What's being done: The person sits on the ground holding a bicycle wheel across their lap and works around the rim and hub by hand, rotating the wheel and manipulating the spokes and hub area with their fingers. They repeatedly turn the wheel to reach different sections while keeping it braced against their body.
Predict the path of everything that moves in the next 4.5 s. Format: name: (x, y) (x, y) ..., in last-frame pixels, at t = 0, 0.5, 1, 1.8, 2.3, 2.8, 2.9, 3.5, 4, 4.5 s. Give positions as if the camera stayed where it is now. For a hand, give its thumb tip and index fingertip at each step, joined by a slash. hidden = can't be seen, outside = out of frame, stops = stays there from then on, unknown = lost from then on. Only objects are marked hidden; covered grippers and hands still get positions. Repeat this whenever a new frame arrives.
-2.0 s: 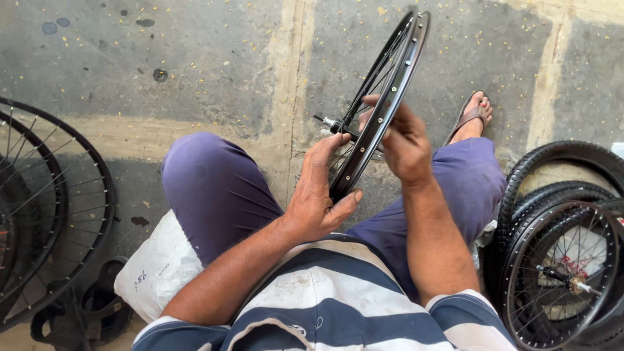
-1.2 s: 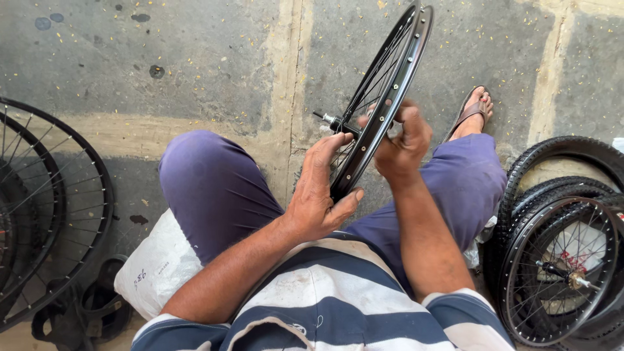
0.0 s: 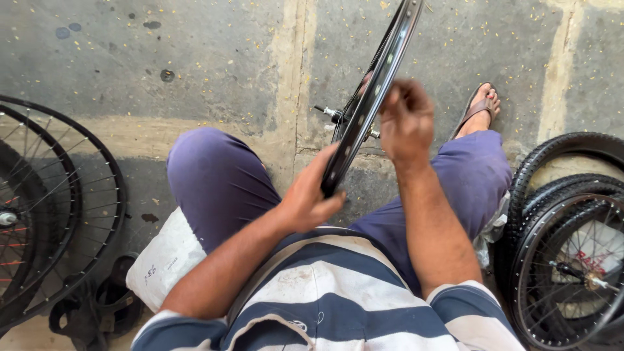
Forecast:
small metal spoke wrench: hidden hidden (381, 127) (383, 129) (395, 132) (387, 135) (388, 140) (394, 125) (387, 127) hidden
left hand: (344, 194)/(344, 137) (359, 175)/(348, 99) (341, 132)/(350, 103) (354, 123)/(364, 124) (367, 116)/(385, 124) (354, 114)/(370, 115) (351, 117)/(373, 120) (339, 102)/(389, 120) (343, 160)/(347, 123) (355, 169)/(359, 94)
right hand: (395, 91)/(389, 84) (383, 116)/(371, 100) (352, 118)/(377, 125) (358, 113)/(388, 133) (372, 144)/(365, 108) (352, 117)/(387, 133) (354, 127)/(382, 127) (374, 139)/(370, 113) (365, 118)/(381, 99) (373, 122)/(380, 97)

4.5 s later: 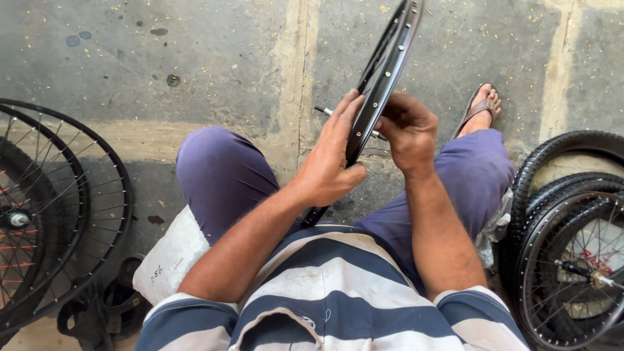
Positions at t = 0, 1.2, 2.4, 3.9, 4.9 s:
left hand: (358, 166)/(361, 93) (378, 98)/(392, 115) (361, 98)/(374, 101) (375, 147)/(360, 92) (368, 149)/(359, 89)
right hand: (375, 121)/(382, 96) (379, 131)/(376, 101) (362, 119)/(371, 98) (367, 130)/(363, 88) (361, 112)/(369, 91)

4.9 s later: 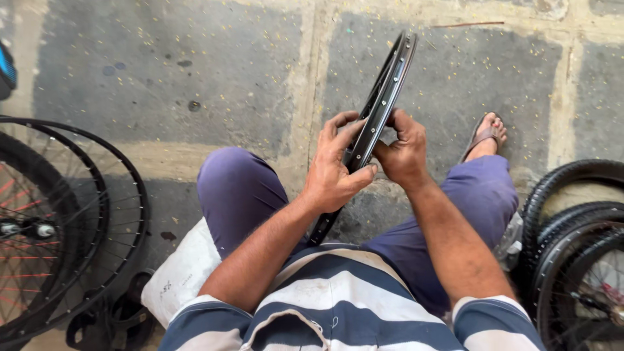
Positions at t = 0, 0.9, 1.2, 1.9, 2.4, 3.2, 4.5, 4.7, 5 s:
small metal spoke wrench: hidden hidden hidden (386, 137) hidden hidden (389, 149) (390, 146) (394, 147)
left hand: (370, 171)/(362, 117) (373, 171)/(346, 110) (373, 169)/(347, 109) (376, 171)/(347, 110) (371, 194)/(349, 139) (364, 184)/(353, 115) (355, 148)/(370, 155) (364, 144)/(383, 144) (368, 138)/(385, 135)
right hand: (365, 138)/(373, 119) (367, 146)/(367, 120) (364, 124)/(388, 136) (368, 146)/(371, 121) (374, 138)/(385, 130) (385, 136)/(374, 121) (360, 137)/(384, 144) (377, 154)/(376, 130) (368, 155)/(368, 130)

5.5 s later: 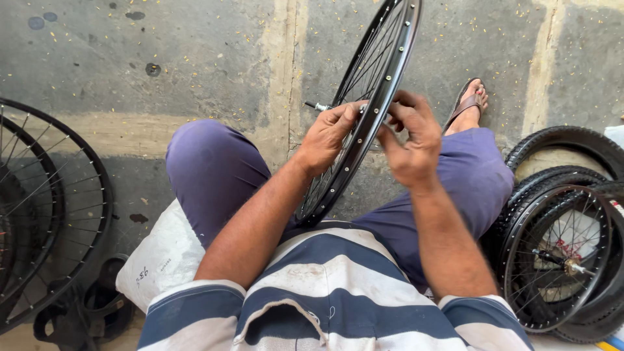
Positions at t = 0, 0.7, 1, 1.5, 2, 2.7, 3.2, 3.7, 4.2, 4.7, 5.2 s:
black spoked bicycle wheel: (358, 109) (343, 107) (341, 108) (345, 114) (344, 116) (351, 139) (358, 160) (363, 155) (359, 137) (352, 137) (349, 136)
small metal spoke wrench: (384, 116) (368, 102) (362, 96) hidden hidden (354, 121) (350, 131) (330, 136) hidden hidden hidden
left hand: (352, 109)/(373, 109) (342, 168)/(328, 122) (339, 154)/(335, 89) (349, 151)/(332, 70) (357, 154)/(336, 71) (338, 169)/(342, 92) (340, 177)/(346, 108) (335, 177)/(311, 127) (336, 171)/(302, 111) (350, 170)/(311, 109) (354, 172)/(313, 109)
right hand: (374, 126)/(383, 104) (362, 104)/(357, 77) (363, 107)/(368, 89) (365, 104)/(356, 81) (350, 108)/(353, 85) (354, 130)/(359, 116) (358, 136)/(353, 121) (335, 141)/(332, 130) (350, 138)/(345, 109) (357, 139)/(356, 115) (349, 145)/(347, 125)

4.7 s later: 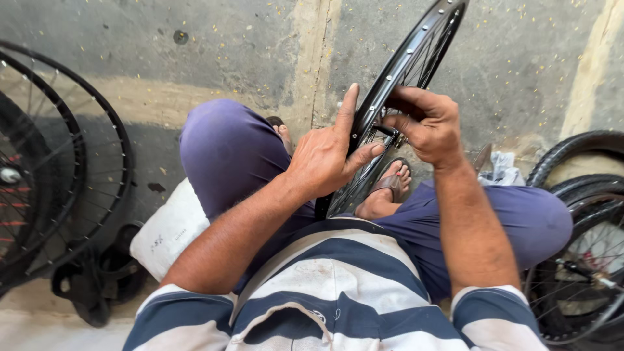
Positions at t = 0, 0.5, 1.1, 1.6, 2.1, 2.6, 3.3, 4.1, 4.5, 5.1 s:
left hand: (381, 151)/(345, 82) (386, 153)/(347, 83) (387, 158)/(350, 86) (387, 161)/(346, 84) (386, 159)/(345, 82) (387, 161)/(353, 86) (388, 175)/(355, 92) (388, 178)/(357, 94) (386, 174)/(357, 92) (390, 178)/(358, 92)
right hand: (390, 120)/(391, 94) (379, 126)/(379, 105) (392, 120)/(390, 104) (395, 109)/(389, 97) (391, 91)/(375, 86) (389, 106)/(379, 88) (387, 118)/(393, 106) (386, 101)/(405, 105) (400, 108)/(397, 101) (383, 107)/(400, 113)

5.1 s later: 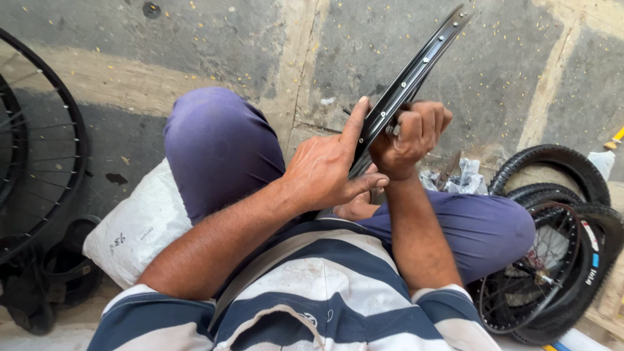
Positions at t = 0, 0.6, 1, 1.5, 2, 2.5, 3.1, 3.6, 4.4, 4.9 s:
black spoked bicycle wheel: (385, 115) (386, 119) (387, 118) (390, 121) (393, 124) (409, 123) (424, 135) (410, 138) (395, 134) (410, 120)
small metal spoke wrench: (393, 128) hidden hidden hidden (407, 97) (405, 132) hidden hidden hidden hidden
left hand: (383, 187)/(357, 96) (378, 186)/(358, 97) (380, 186)/(362, 96) (380, 187)/(364, 99) (358, 176)/(356, 113) (418, 158)/(416, 91) (442, 174)/(424, 102) (439, 185)/(430, 102) (431, 166)/(425, 93) (428, 170)/(424, 91)
right hand: (378, 113)/(396, 121) (379, 124)/(382, 108) (391, 120)/(393, 110) (387, 121)/(399, 106) (415, 99)/(410, 90) (410, 133)/(411, 119) (412, 126)/(427, 139) (422, 145)/(409, 116) (387, 115)/(391, 117) (407, 130)/(413, 102)

